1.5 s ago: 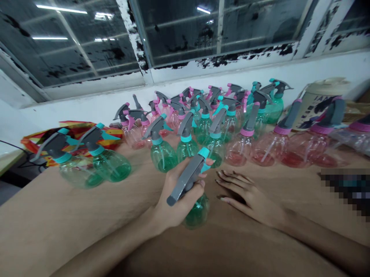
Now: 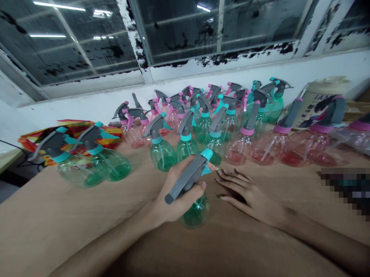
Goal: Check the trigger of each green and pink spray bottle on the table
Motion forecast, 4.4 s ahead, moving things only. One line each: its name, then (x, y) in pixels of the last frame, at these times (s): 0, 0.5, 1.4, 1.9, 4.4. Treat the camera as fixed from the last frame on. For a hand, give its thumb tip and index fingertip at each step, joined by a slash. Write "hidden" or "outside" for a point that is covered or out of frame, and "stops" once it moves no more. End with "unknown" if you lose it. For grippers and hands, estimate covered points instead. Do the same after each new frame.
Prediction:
green spray bottle with grey trigger head: (193, 192) (193, 192) (193, 192) (190, 190) (132, 156)
left hand: (203, 182)/(212, 176) (204, 178)/(212, 170) (202, 178)/(204, 176) (207, 180)/(203, 164) (133, 152)/(132, 149)
right hand: (226, 199)/(215, 181) (225, 199)/(216, 180) (225, 200)/(216, 181) (225, 200)/(216, 180) (146, 157)/(164, 140)

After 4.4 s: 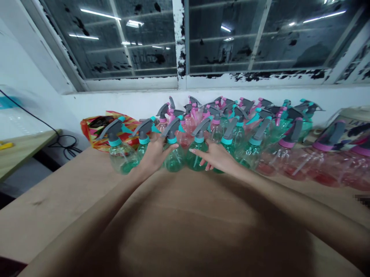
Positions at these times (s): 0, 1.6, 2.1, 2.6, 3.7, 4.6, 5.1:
green spray bottle with grey trigger head: (199, 146) outside (266, 202) (269, 185) hidden (264, 185) (263, 183)
left hand: (177, 145)/(174, 142) (255, 222)/(253, 192) (254, 182)/(257, 166) (254, 178)/(264, 167) unknown
right hand: (191, 151)/(201, 139) outside/(241, 209) (265, 220)/(249, 189) (260, 211)/(248, 187) stops

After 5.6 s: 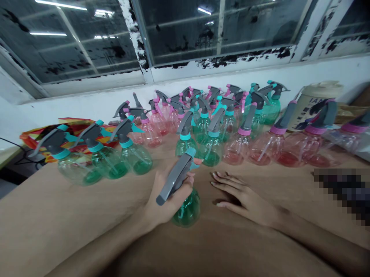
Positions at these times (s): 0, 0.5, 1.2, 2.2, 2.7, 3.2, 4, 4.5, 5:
left hand: (191, 179)/(198, 163) (192, 178)/(198, 170) (192, 175)/(200, 162) (194, 178)/(202, 163) (193, 178)/(195, 177) unknown

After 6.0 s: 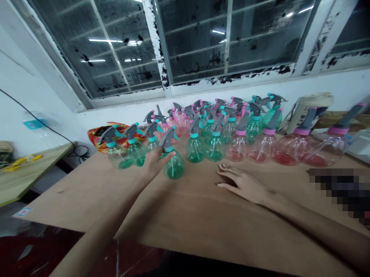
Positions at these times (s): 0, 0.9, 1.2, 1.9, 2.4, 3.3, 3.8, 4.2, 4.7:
green spray bottle with grey trigger head: (171, 155) (174, 143) stops
green spray bottle with grey trigger head: (195, 141) (195, 141) (194, 141) (194, 152) (187, 194) (196, 174) (197, 168) stops
left hand: (174, 153)/(170, 152) (176, 142)/(173, 140) (172, 146)/(168, 134) (171, 176)/(171, 162) (201, 180)/(195, 157) (203, 164)/(213, 154) (203, 159)/(212, 150) (202, 157)/(206, 157) (201, 156)/(206, 152)
right hand: (221, 186)/(217, 173) (196, 148)/(201, 136) (189, 147)/(198, 135) (189, 162)/(199, 149) (179, 216)/(194, 191) (221, 191)/(214, 173) (221, 190)/(215, 174) (221, 189)/(214, 173) (222, 187)/(217, 169)

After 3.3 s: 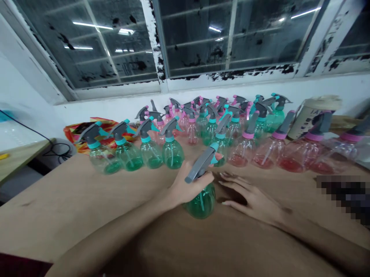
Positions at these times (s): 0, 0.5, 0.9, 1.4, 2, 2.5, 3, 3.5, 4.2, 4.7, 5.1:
green spray bottle with grey trigger head: (201, 185) (201, 178) (200, 178) (201, 174) (201, 174) (200, 174) stops
left hand: (210, 174)/(221, 161) (209, 168)/(220, 157) (208, 165)/(213, 165) (207, 164)/(213, 159) (207, 166)/(215, 149) (208, 165)/(219, 157) (208, 163)/(212, 160) (209, 163)/(214, 152) (209, 161)/(214, 155) (209, 159)/(211, 157) (208, 162)/(212, 155)
right hand: (227, 203)/(219, 181) (226, 201)/(219, 181) (227, 200)/(218, 181) (227, 198)/(221, 176) (229, 197)/(223, 178) stops

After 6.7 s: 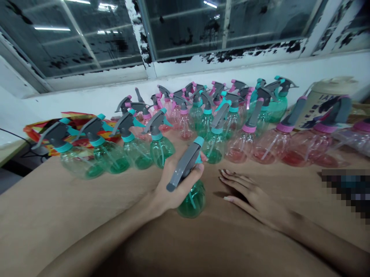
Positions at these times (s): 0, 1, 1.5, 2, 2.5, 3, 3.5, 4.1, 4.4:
green spray bottle with grey trigger head: (190, 182) (191, 181) (189, 182) (190, 183) (189, 182) (193, 154) (192, 145) (189, 139) (190, 139)
left hand: (202, 165)/(205, 162) (201, 167)/(203, 166) (201, 164)/(203, 164) (207, 171)/(202, 146) (192, 180)/(183, 168) (198, 150)/(190, 148) (197, 141)/(189, 137) (193, 135)/(186, 136) (193, 147)/(185, 131)
right hand: (229, 198)/(220, 177) (228, 198)/(220, 178) (228, 198)/(220, 178) (228, 199)/(219, 178) (227, 199)/(220, 179) (228, 201)/(221, 179) (228, 195)/(221, 178) (218, 152)/(226, 134) (211, 148)/(225, 129)

